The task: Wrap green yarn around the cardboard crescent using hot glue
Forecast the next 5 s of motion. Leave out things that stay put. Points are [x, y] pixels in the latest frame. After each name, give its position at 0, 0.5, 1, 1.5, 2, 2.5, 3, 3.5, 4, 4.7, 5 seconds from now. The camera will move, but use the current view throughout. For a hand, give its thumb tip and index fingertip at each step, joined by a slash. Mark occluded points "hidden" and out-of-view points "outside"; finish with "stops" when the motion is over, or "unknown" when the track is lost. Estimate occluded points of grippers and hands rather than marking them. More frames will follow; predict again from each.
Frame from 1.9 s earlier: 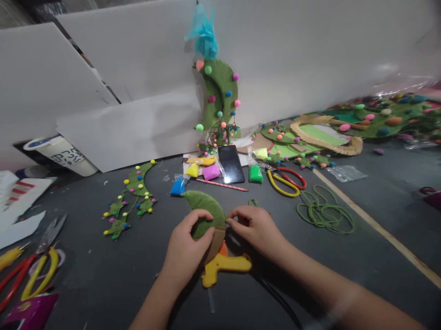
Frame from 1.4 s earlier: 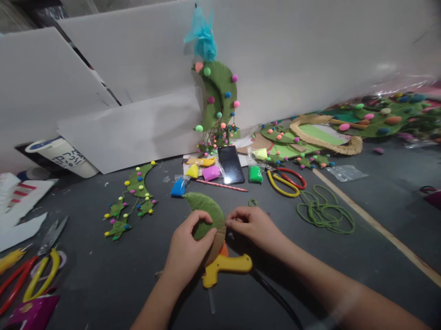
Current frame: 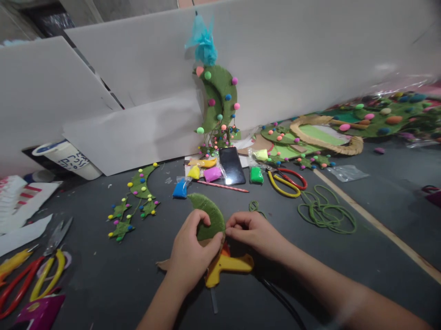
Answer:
yarn-wrapped cardboard crescent: [214, 229] [213, 229] [215, 224] [218, 224] [226, 216] [222, 214] [209, 203] [201, 200] [199, 199] [204, 198] [204, 198]
yellow hot glue gun: [223, 265] [223, 265] [223, 265] [223, 265] [223, 265] [223, 265] [223, 265] [214, 259] [234, 222] stops
green yarn strand: [255, 207] [253, 207] hidden hidden hidden hidden [265, 232] [250, 205] stops
left hand: [214, 233]/[208, 228] [216, 240]/[207, 218] [217, 240]/[209, 208] [220, 244]/[212, 210] [214, 234]/[223, 220] [214, 233]/[215, 212] [202, 219]/[200, 201] [197, 213]/[194, 197] [196, 213]/[191, 197] [200, 217]/[196, 199] [200, 216]/[196, 199]
right hand: [226, 234]/[229, 238] [230, 229]/[231, 236] [228, 246]/[226, 248] [231, 242]/[232, 246] [233, 234]/[235, 239] [236, 223]/[240, 228] [250, 196]/[252, 195] [228, 265]/[223, 260] [228, 236]/[235, 238] [227, 235]/[231, 243] [227, 235]/[231, 243]

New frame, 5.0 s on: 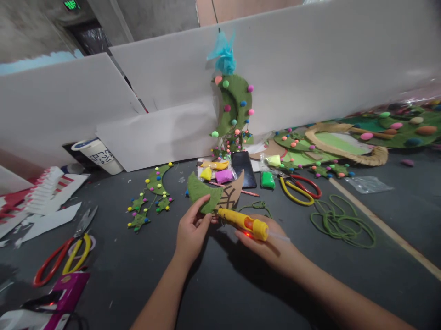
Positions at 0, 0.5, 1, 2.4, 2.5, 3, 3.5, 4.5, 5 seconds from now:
yarn-wrapped cardboard crescent: [216, 197] [216, 197] [217, 198] [217, 199] [217, 199] [217, 199] [193, 192] [225, 206] [226, 207]
yellow hot glue gun: [245, 223] [245, 223] [249, 217] [250, 215] [251, 214] [251, 213] [230, 257] [230, 274] [230, 274]
green yarn strand: [261, 207] [261, 207] [261, 207] [261, 207] [261, 207] [261, 207] [261, 207] [238, 206] [235, 218]
left hand: [212, 213]/[209, 197] [213, 214]/[209, 197] [212, 213]/[208, 198] [212, 214]/[207, 198] [211, 214]/[207, 198] [212, 214]/[208, 198] [194, 204]/[187, 190] [218, 222]/[216, 202] [220, 222]/[219, 203]
right hand: [238, 233]/[241, 242] [239, 233]/[241, 243] [241, 228]/[243, 235] [241, 225]/[245, 232] [241, 224]/[245, 231] [243, 222]/[242, 228] [232, 265]/[238, 258] [251, 215]/[233, 206] [248, 222]/[231, 215]

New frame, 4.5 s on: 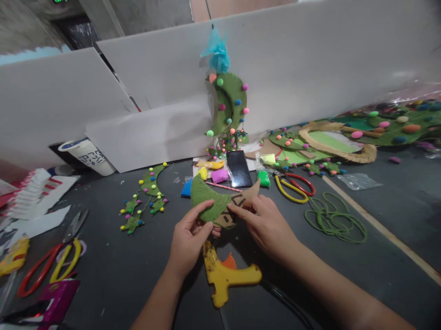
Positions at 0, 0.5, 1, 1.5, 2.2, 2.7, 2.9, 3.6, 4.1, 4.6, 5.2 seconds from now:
yarn-wrapped cardboard crescent: [220, 206] [221, 207] [224, 210] [227, 214] [228, 217] [227, 218] stops
green yarn strand: [233, 206] [230, 218] [263, 212] [235, 222] [237, 221] [237, 221] [237, 221] [241, 221] stops
left hand: [214, 222]/[212, 202] [215, 223]/[214, 204] [217, 226]/[220, 207] [219, 229]/[224, 211] [218, 233]/[223, 213] [217, 231]/[224, 210] [216, 232]/[224, 211] [215, 234]/[225, 215] [224, 227]/[222, 209] stops
right hand: [247, 215]/[228, 206] [244, 222]/[226, 215] [232, 229]/[232, 234] [238, 223]/[238, 226] [238, 223]/[243, 228] [238, 223]/[243, 229] [240, 224]/[243, 229] [237, 225]/[240, 221] [237, 225]/[246, 227] [235, 229]/[245, 232] [236, 227]/[242, 228]

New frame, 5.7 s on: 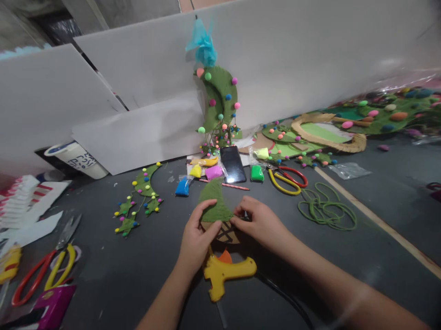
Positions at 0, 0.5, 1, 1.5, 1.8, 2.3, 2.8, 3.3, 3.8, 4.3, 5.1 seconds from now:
yarn-wrapped cardboard crescent: [218, 216] [214, 217] [214, 215] [217, 214] [218, 213] [218, 214] [217, 215] [218, 215] [217, 215] [213, 217] [208, 223]
green yarn strand: [233, 216] [230, 216] [232, 216] [234, 214] [235, 212] [234, 214] [234, 214] [235, 214] [234, 214] [231, 218] [228, 224]
left hand: [218, 222]/[214, 204] [213, 221]/[208, 204] [215, 221]/[194, 191] [215, 218]/[213, 204] [213, 223]/[214, 204] [214, 218]/[208, 204] [214, 218]/[209, 203] [206, 219]/[198, 194] [218, 219]/[215, 209] [222, 222]/[216, 220] [220, 229]/[208, 215]
right hand: [234, 220]/[237, 222] [233, 218]/[231, 217] [235, 216]/[235, 223] [237, 215]/[236, 220] [238, 214]/[237, 219] [238, 214]/[237, 220] [238, 214]/[238, 220] [237, 216]/[238, 221] [238, 216]/[238, 221] [233, 220]/[232, 226] [229, 227]/[229, 235]

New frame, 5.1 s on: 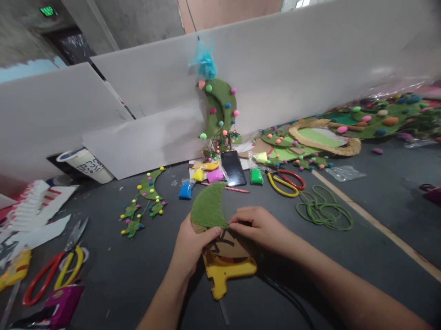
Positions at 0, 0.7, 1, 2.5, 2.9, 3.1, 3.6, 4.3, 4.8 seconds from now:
yarn-wrapped cardboard crescent: [210, 223] [210, 224] [204, 220] [187, 207] [188, 211] stops
yellow hot glue gun: [223, 271] [223, 271] [223, 271] [238, 219] [237, 224] [235, 230] [234, 235] stops
left hand: [221, 228]/[210, 216] [222, 230]/[212, 216] [216, 225]/[207, 211] [199, 215]/[190, 200] [200, 216]/[193, 204] stops
right hand: [230, 226]/[230, 235] [231, 227]/[231, 232] [232, 222]/[230, 223] [227, 231]/[225, 226] [228, 232]/[235, 235] [226, 235]/[235, 239] [227, 236]/[227, 240] [227, 234]/[232, 239] [226, 234]/[232, 239]

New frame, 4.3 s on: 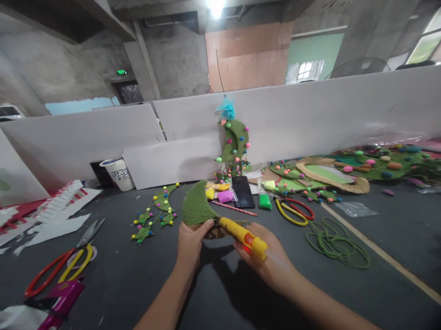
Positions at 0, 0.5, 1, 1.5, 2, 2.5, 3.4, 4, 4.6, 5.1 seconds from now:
yarn-wrapped cardboard crescent: [201, 215] [201, 215] [199, 216] [190, 213] [220, 227] [220, 225] [222, 228] [224, 228] stops
yellow hot glue gun: [245, 237] [244, 238] [253, 225] [225, 274] [238, 272] stops
green yarn strand: hidden hidden hidden [266, 241] [236, 236] [238, 234] [274, 276] stops
left hand: [214, 221]/[206, 211] [215, 220]/[207, 212] [213, 219]/[206, 212] [203, 214]/[195, 206] [231, 235]/[223, 220] [231, 236]/[223, 224] [233, 235]/[218, 213] [235, 236]/[221, 213] [239, 241]/[226, 220] [242, 246]/[229, 217]
right hand: [237, 241]/[240, 249] [236, 241]/[240, 249] [242, 229]/[243, 232] [238, 296]/[233, 277] [242, 242]/[242, 245] [241, 236]/[242, 238] [243, 239]/[241, 245] [240, 242]/[241, 247] [240, 241]/[241, 245] [239, 235]/[244, 242]

